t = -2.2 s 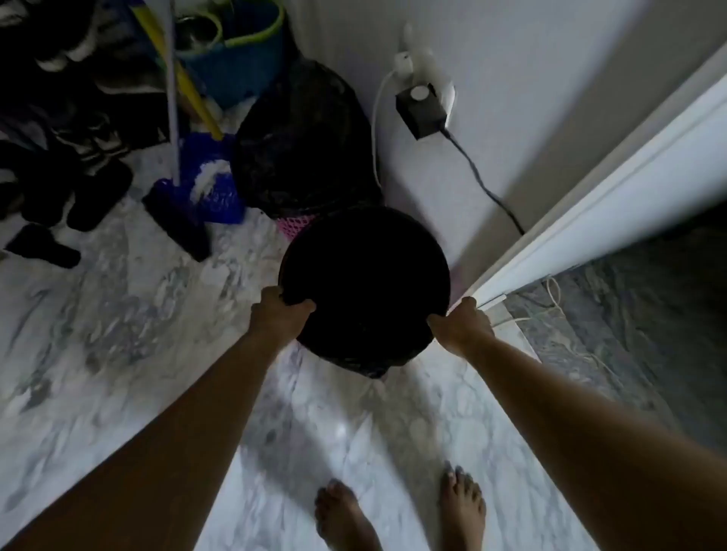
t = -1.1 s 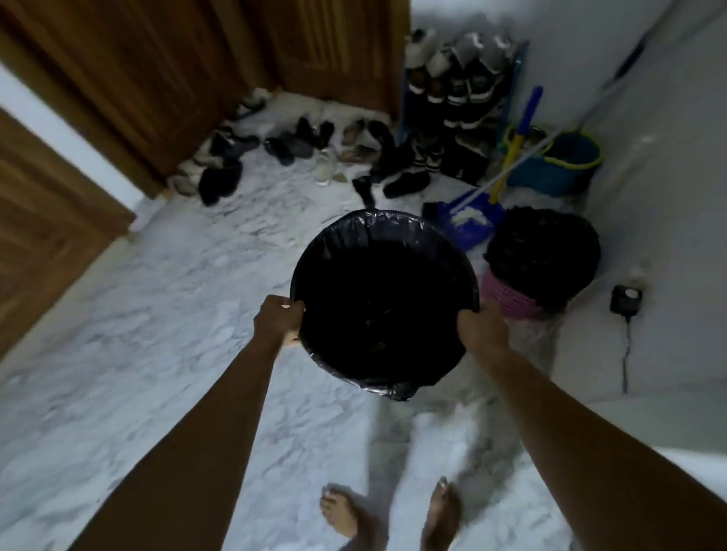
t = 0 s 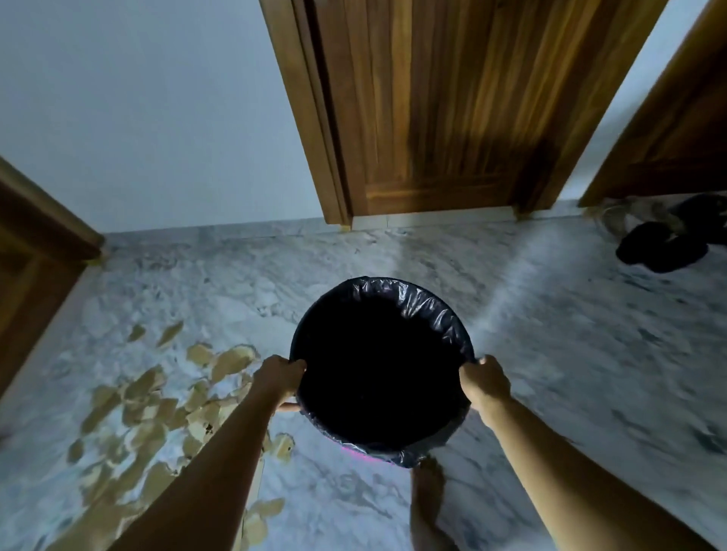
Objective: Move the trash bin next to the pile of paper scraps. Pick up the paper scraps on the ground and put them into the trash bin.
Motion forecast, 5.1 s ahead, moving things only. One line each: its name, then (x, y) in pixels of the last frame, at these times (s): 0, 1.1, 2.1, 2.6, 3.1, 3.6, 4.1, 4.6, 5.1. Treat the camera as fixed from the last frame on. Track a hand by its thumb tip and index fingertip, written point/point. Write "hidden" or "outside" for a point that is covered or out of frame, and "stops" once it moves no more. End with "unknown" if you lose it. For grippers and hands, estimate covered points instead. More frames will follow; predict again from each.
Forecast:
pink trash bin with black liner: (382, 370) (406, 319) (445, 307) (445, 307) hidden hidden hidden hidden hidden
left hand: (303, 365)/(302, 376) (370, 321)/(353, 319) outside/(101, 550) outside outside outside outside outside outside
right hand: (470, 369)/(468, 374) (442, 326)/(459, 317) (193, 490)/(187, 455) outside outside outside outside outside outside

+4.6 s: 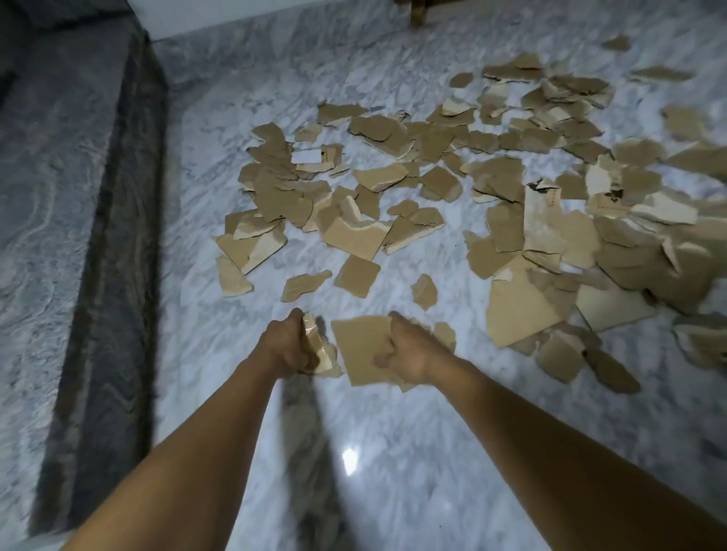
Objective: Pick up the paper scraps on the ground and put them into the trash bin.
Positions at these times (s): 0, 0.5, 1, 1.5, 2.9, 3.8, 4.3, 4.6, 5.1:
bunch of small cardboard scraps: (319, 347) (397, 375) (406, 388) (399, 364) (407, 358) (415, 344) (487, 347) (486, 353) (499, 335)
bunch of cardboard scraps with large square piece: (368, 349) (503, 334) (433, 346) (478, 336) (555, 331) (535, 362) (626, 314) (586, 400) (598, 402)
left hand: (315, 363)/(304, 330) (403, 400)/(394, 374) (414, 396)/(411, 367) (423, 369)/(413, 365) (415, 357)/(415, 329) (431, 338)/(426, 307) (518, 347)/(521, 327) (521, 341)/(537, 312) (546, 337)/(534, 306)
right hand: (372, 359)/(386, 332) (505, 344)/(521, 322) (452, 366)/(446, 320) (497, 349)/(480, 316) (570, 346)/(574, 305) (550, 376)/(564, 329) (649, 335)/(663, 295) (608, 415)/(603, 351) (621, 409)/(622, 346)

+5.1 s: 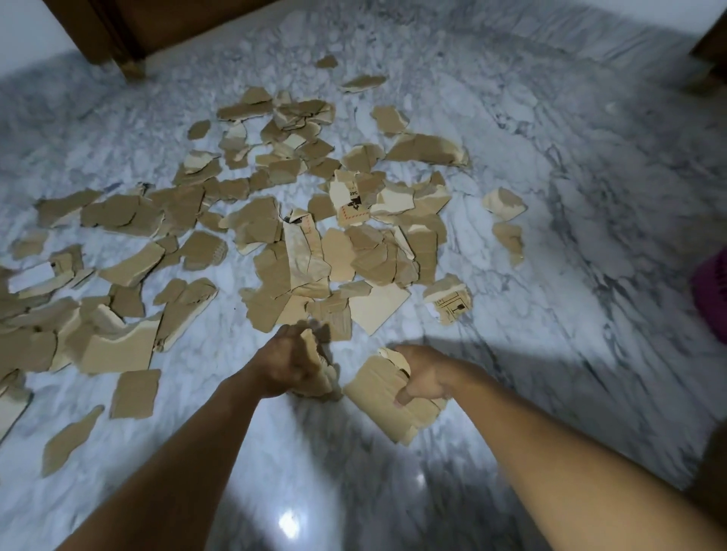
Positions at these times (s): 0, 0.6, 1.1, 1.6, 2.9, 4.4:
bunch of small cardboard scraps: (317, 366) (360, 319) (371, 330) (394, 261) (437, 214) (442, 140)
bunch of cardboard scraps with large square piece: (392, 395) (439, 299) (440, 310) (508, 269) (492, 250) (496, 206)
left hand: (315, 376)/(311, 341) (368, 314)/(355, 280) (363, 328)/(361, 300) (394, 260)/(382, 244) (441, 204)/(437, 186) (437, 144)/(435, 122)
right hand: (398, 401)/(391, 339) (436, 307)/(456, 278) (439, 317)/(465, 282) (516, 277)/(532, 239) (505, 235)/(513, 223) (507, 200)/(519, 181)

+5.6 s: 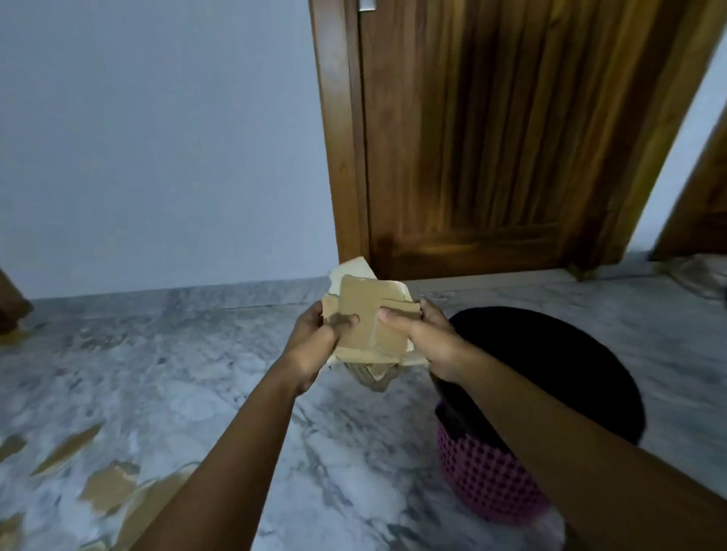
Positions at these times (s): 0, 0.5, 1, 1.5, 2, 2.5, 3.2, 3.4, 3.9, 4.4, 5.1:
bunch of small cardboard scraps: (361, 318) (531, 349) (507, 411) hidden hidden hidden hidden hidden hidden hidden hidden
bunch of cardboard scraps with large square piece: (376, 320) (544, 344) (538, 421) hidden hidden hidden hidden hidden hidden hidden hidden
left hand: (353, 321)/(354, 306) (520, 333)/(515, 325) (518, 353)/(494, 340) (387, 334)/(395, 330) outside outside outside outside outside outside outside
right hand: (380, 313)/(392, 306) (553, 334)/(565, 338) (549, 355)/(558, 353) (418, 329)/(419, 338) outside outside outside outside outside outside outside

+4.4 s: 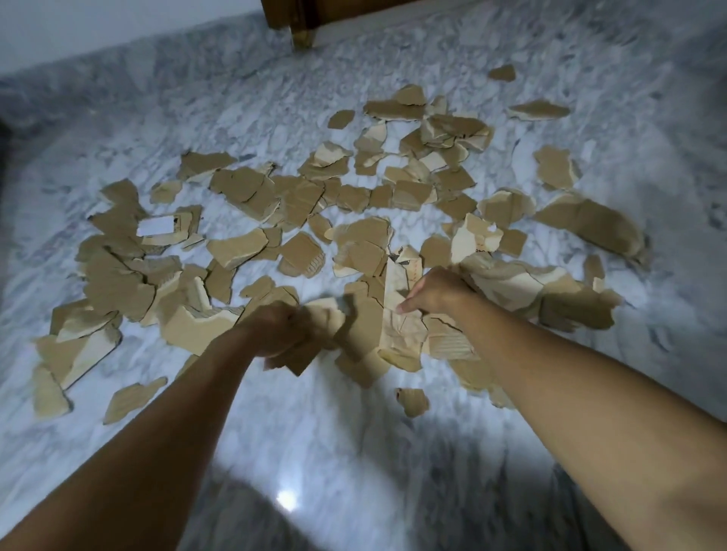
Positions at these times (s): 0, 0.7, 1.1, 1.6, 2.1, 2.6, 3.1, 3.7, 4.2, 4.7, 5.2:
bunch of brown cardboard scraps: (309, 334) (353, 329) (342, 324) (340, 362) (342, 357) (342, 358) (342, 352) (332, 358) (337, 363) (337, 362) (370, 355)
bunch of cardboard scraps with pale printed strip: (402, 309) (413, 311) (430, 344) (419, 361) (411, 367) (407, 362) (423, 335) (427, 378) (409, 394) (411, 386) (413, 419)
left hand: (317, 324)/(298, 335) (352, 337)/(352, 335) (339, 335)/(337, 322) (344, 368)/(337, 347) (339, 364)/(348, 332) (337, 364)/(345, 325) (343, 358)/(340, 330) (333, 365)/(327, 350) (337, 371)/(336, 340) (336, 369)/(336, 340) (373, 375)/(382, 332)
right hand: (389, 315)/(406, 305) (408, 315)/(437, 255) (414, 332)/(416, 304) (413, 348)/(416, 314) (404, 389)/(409, 348) (398, 381)/(408, 342) (389, 344)/(415, 315) (416, 385)/(417, 367) (384, 411)/(404, 357) (390, 398)/(410, 367) (418, 442)/(392, 386)

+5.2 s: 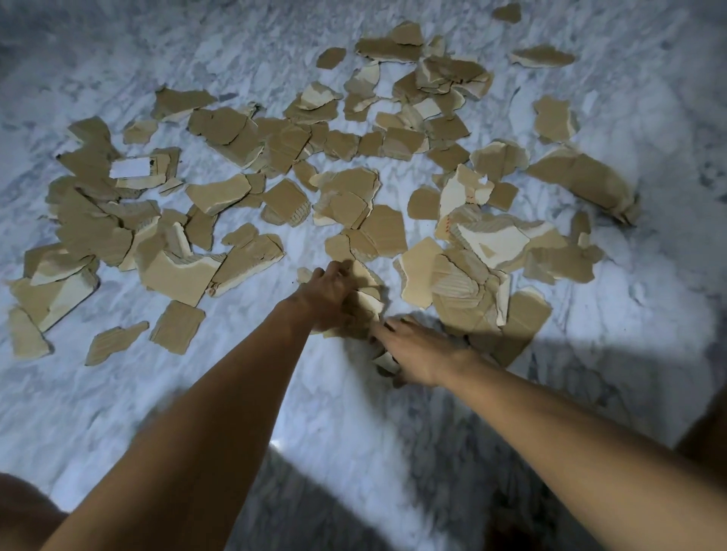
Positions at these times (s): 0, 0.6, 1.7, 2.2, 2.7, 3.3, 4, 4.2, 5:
bunch of brown cardboard scraps: (354, 304) (362, 301) (322, 298) (326, 305) (348, 269) (346, 275) (351, 278) (341, 296) (356, 287)
bunch of cardboard scraps with pale printed strip: (393, 360) (409, 351) (453, 284) (452, 290) (424, 273) (420, 275) (418, 270) (419, 248) (472, 218)
left hand: (356, 321)/(367, 281) (362, 317)/(362, 285) (315, 295)/(312, 289) (322, 309)/(335, 279) (351, 287)/(342, 246) (357, 296)/(337, 266) (353, 303)/(343, 264) (335, 321)/(330, 287) (355, 307)/(352, 287)
right hand: (398, 384)/(375, 333) (405, 373)/(391, 346) (440, 287)/(444, 261) (438, 296)/(454, 262) (421, 283)/(423, 258) (417, 293)/(409, 255) (406, 279)/(412, 236) (408, 249)/(415, 210) (468, 207)/(481, 202)

